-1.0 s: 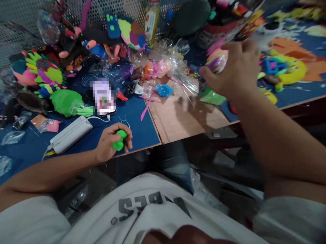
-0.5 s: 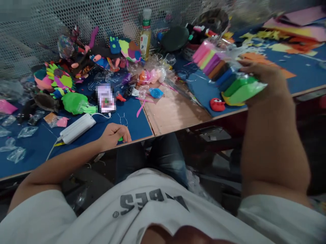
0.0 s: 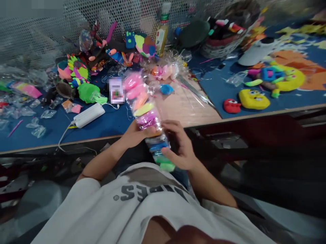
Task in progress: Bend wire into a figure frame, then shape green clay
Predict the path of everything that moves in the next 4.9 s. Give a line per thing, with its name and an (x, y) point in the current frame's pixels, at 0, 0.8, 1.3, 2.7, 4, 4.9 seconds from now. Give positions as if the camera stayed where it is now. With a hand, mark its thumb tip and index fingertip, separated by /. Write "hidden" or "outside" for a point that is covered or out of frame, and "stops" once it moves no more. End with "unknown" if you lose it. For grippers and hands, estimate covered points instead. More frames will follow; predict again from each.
clear bag of colorful clay packets: (149, 122) (152, 130) (186, 99) (188, 102) (186, 101) (181, 97)
small packet of green clay: (163, 159) (165, 166) (153, 129) hidden (158, 108) (157, 104)
left hand: (156, 130)/(154, 125) (157, 133)/(155, 134) (185, 85)/(167, 95) (174, 98)/(166, 99) (152, 114)/(141, 111) (151, 86)/(135, 93)
right hand: (160, 152)/(159, 129) (170, 124)/(168, 135) (183, 108)/(183, 115) (160, 111)/(164, 96) unknown

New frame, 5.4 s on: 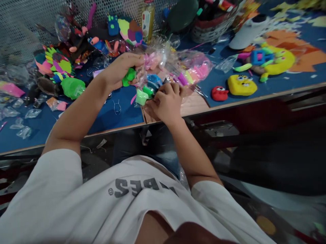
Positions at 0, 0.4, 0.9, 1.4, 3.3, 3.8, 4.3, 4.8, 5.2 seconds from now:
lump of green clay: (129, 77) (131, 70) (145, 51) (147, 63) (110, 90) (109, 97) (108, 97) (107, 97) (116, 100)
clear bag of colorful clay packets: (172, 77) (174, 73) (189, 45) (194, 56) (169, 64) (156, 65) stops
small packet of green clay: (148, 91) (152, 91) (174, 73) (178, 73) (183, 78) (156, 88) (124, 100) (122, 90) (124, 92)
left hand: (152, 65)/(137, 69) (150, 56)/(137, 61) (168, 40)/(152, 43) (147, 31)/(151, 55) (108, 79)/(115, 87) (109, 84)/(108, 92) (131, 106)/(122, 108) (119, 92)/(112, 86) (130, 97)/(125, 92)
right hand: (149, 101)/(152, 102) (157, 99)/(156, 99) (183, 73)/(178, 82) (187, 77)/(186, 79) (179, 78)/(184, 74) unknown

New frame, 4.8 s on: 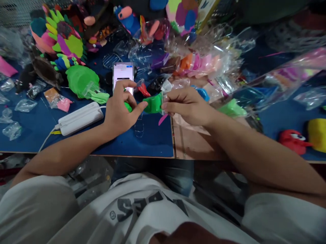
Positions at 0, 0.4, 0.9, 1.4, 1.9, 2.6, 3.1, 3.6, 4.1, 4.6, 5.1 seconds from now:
lump of green clay: (127, 107) (139, 115) (135, 113) (135, 114) (137, 116) (140, 122) (138, 119) (136, 117) (133, 113) (134, 113) (137, 119)
small packet of green clay: (153, 104) (155, 107) (150, 108) (151, 110) (152, 109) (155, 107) (151, 105) (151, 105) (160, 110) (161, 111) (159, 117)
left hand: (147, 105)/(139, 93) (164, 117)/(154, 105) (154, 112)/(141, 118) (148, 111)/(139, 118) (153, 109)/(144, 116) (148, 119)/(143, 123) (145, 121)/(141, 123) (147, 109)/(135, 116) (148, 109)/(138, 117) (152, 118)/(154, 107) (164, 128)/(146, 124)
right hand: (155, 108)/(170, 114) (153, 109)/(163, 118) (143, 122)/(167, 119) (140, 125)/(166, 120) (143, 122)/(168, 118) (148, 115)/(162, 123) (149, 118)/(163, 123) (149, 116)/(153, 112) (147, 121)/(147, 104) (160, 110)/(158, 115) (153, 120)/(159, 124)

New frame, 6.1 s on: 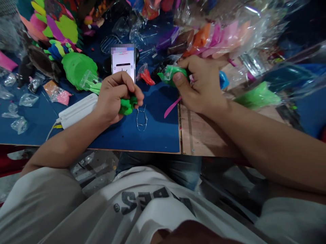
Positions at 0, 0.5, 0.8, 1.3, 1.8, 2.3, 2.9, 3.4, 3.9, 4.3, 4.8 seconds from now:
lump of green clay: (127, 105) (133, 112) (131, 107) (133, 107) (130, 106) (125, 105) (151, 170) (154, 192) (142, 174) (156, 181) (165, 164)
small packet of green clay: (172, 75) (162, 105) (166, 103) (168, 95) (166, 94) (172, 83) (175, 92) stops
left hand: (133, 94)/(127, 91) (158, 105)/(152, 106) (152, 99)/(148, 105) (155, 105)/(147, 96) (145, 81)/(139, 87) (103, 47)/(129, 81) (163, 194)/(161, 129) (134, 205)/(138, 181) (114, 162)/(147, 167) (160, 212)/(156, 152) (149, 168)/(146, 153)
right hand: (174, 77)/(171, 78) (170, 99)/(163, 97) (155, 128)/(155, 94) (156, 108)/(156, 86) (153, 108)/(151, 84) (155, 105)/(157, 72) (157, 172)/(144, 175) (165, 193)/(176, 188) (143, 187)/(152, 163) (155, 182)/(155, 174) (183, 161)/(182, 155)

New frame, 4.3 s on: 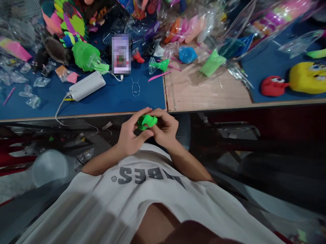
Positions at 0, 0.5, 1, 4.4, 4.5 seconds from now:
lump of green clay: (147, 122) (154, 110) (158, 126) (151, 113) (149, 120)
left hand: (150, 135)/(147, 106) (141, 109)/(139, 108) (157, 134)/(164, 121) (145, 139)/(150, 111) (153, 138)/(152, 125)
right hand: (146, 122)/(146, 118) (165, 104)/(165, 101) (164, 140)/(153, 122) (161, 123)/(149, 113) (152, 134)/(141, 109)

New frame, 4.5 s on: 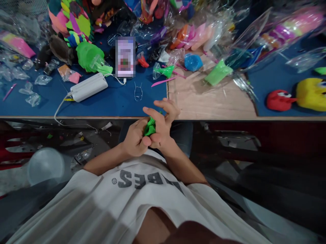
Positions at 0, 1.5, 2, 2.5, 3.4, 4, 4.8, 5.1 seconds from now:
lump of green clay: (150, 127) (155, 129) (153, 132) (157, 121) (158, 123) (140, 119) (139, 124) (135, 123)
left hand: (153, 147)/(152, 132) (149, 138)/(154, 117) (153, 143)/(141, 140) (152, 152)/(158, 125) (155, 146)/(158, 113) (139, 128)/(144, 109) (153, 136)/(151, 112) (151, 130)/(148, 116)
right hand: (153, 144)/(142, 116) (172, 118)/(160, 116) unknown

